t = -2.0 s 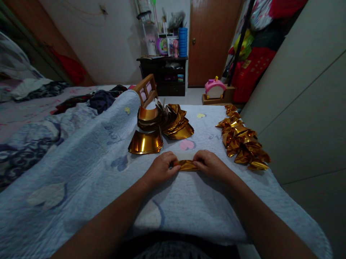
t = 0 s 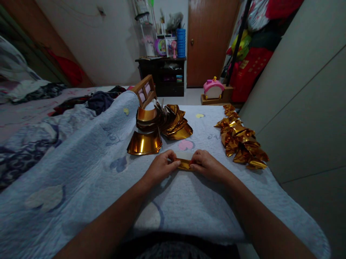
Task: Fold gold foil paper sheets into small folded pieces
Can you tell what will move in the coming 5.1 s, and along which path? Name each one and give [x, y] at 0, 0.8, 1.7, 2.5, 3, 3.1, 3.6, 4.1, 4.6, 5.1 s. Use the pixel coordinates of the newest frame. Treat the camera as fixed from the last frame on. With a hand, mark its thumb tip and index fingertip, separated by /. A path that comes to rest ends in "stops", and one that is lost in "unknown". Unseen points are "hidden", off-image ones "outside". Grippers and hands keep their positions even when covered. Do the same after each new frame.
gold foil paper sheet: [185, 163] [183, 165] [183, 165] [186, 167] [184, 162] [187, 160] [185, 152] [185, 153] [183, 151] [183, 150]
left hand: [180, 162]/[176, 163] [178, 159]/[175, 153] [176, 170]/[181, 156] [180, 171]/[186, 155] [183, 164]/[184, 157] [182, 162]/[183, 162] [182, 160]/[182, 154] [184, 160]/[183, 156] [182, 157]/[181, 152] [181, 157]/[180, 152]
right hand: [191, 166]/[190, 168] [192, 168]/[190, 170] [195, 167]/[193, 169] [195, 169]/[193, 165] [197, 165]/[194, 164] [196, 165]/[193, 162] [192, 159]/[188, 154] [191, 160]/[189, 156] [192, 156]/[192, 156] [198, 153]/[195, 156]

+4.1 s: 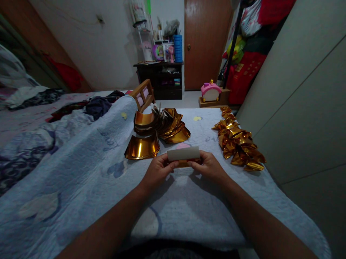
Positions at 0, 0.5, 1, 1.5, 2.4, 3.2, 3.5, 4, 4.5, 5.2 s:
left hand: [181, 164]/[181, 159] [179, 160]/[179, 156] [179, 160]/[178, 155] [179, 161]/[179, 154] [178, 161]/[178, 153] [179, 161]/[179, 153] [178, 159]/[180, 153] [179, 159]/[178, 154] [179, 161]/[174, 160] [180, 164]/[176, 167]
right hand: [189, 163]/[187, 160] [189, 159]/[190, 159] [195, 156]/[193, 159] [196, 155]/[194, 161] [194, 159]/[196, 165] [193, 157]/[194, 163] [193, 157]/[194, 163] [193, 153]/[195, 160] [190, 154]/[192, 162] [187, 155]/[188, 162]

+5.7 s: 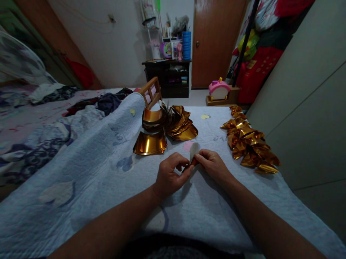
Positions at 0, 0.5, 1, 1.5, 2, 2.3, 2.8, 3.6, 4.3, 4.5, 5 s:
gold foil paper sheet: [194, 154] [195, 157] [192, 153] [191, 155] [192, 160] [193, 160] [194, 160] [188, 159] [191, 161] stops
left hand: [191, 167]/[189, 168] [194, 171]/[195, 174] [186, 160]/[184, 164] [185, 158]/[183, 153] [183, 162]/[183, 148] [186, 162]/[190, 160] [190, 169]/[194, 168] [179, 175]/[191, 170] [178, 176]/[186, 174] [177, 176]/[185, 174] [179, 175]/[182, 174]
right hand: [194, 155]/[194, 162] [193, 157]/[194, 164] [196, 154]/[196, 160] [201, 155]/[202, 162] [203, 159]/[203, 164] [203, 159]/[205, 163] [201, 159]/[198, 159] [188, 162]/[191, 162] [195, 164]/[195, 152] [202, 165]/[203, 148] [211, 161]/[211, 156]

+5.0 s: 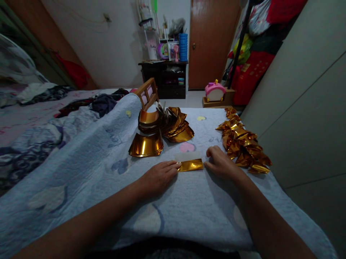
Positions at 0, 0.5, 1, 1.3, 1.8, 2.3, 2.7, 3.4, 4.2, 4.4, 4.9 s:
gold foil paper sheet: [189, 162] [191, 161] [191, 162] [190, 163] [184, 171] stops
left hand: [175, 176]/[178, 175] [189, 172]/[188, 168] [184, 162]/[186, 163] [182, 157]/[183, 161] [182, 162]/[182, 164] [184, 179]/[186, 175] [185, 175]/[187, 176] [185, 175]/[184, 177] stops
right hand: [207, 162]/[206, 157] [200, 167]/[195, 167] [198, 160]/[195, 163] [198, 164]/[195, 166] [189, 178]/[186, 177] [192, 177]/[186, 176] [190, 179]/[189, 179] [191, 178]/[192, 180] [190, 172]/[191, 176] stops

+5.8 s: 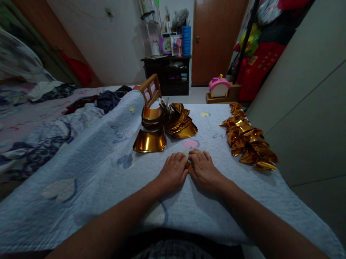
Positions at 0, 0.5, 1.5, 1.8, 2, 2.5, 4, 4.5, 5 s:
gold foil paper sheet: [189, 166] [192, 167] [191, 159] [196, 152] [195, 152] [193, 170] stops
left hand: [187, 170]/[188, 168] [187, 170]/[188, 169] [186, 169]/[189, 149] [190, 164]/[186, 145] [192, 160]/[191, 158] [190, 166]/[191, 155] [190, 167]/[191, 166] stops
right hand: [191, 169]/[188, 161] [193, 172]/[190, 155] [190, 171]/[191, 143] [191, 162]/[193, 142] [188, 162]/[189, 151] [196, 159]/[196, 157] [196, 163]/[193, 165] [198, 165]/[192, 167] [199, 164]/[191, 167]

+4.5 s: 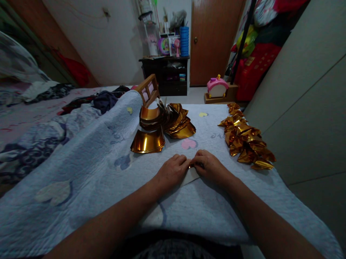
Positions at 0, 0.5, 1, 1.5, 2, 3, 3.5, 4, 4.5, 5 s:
left hand: [187, 168]/[191, 164] [187, 169]/[191, 165] [187, 169]/[191, 165] [188, 168]/[192, 164] [188, 169]/[192, 164] [189, 168]/[192, 166] [188, 169]/[192, 166] [189, 170]/[192, 166] [187, 166]/[193, 162] [185, 168]/[192, 155]
right hand: [196, 165]/[190, 167] [197, 164]/[189, 167] [195, 163]/[188, 167] [193, 165]/[189, 168] [193, 165]/[189, 168] [201, 165]/[193, 168] [207, 168]/[195, 168] [212, 170]/[199, 171] [194, 162]/[197, 163] [193, 157]/[194, 156]

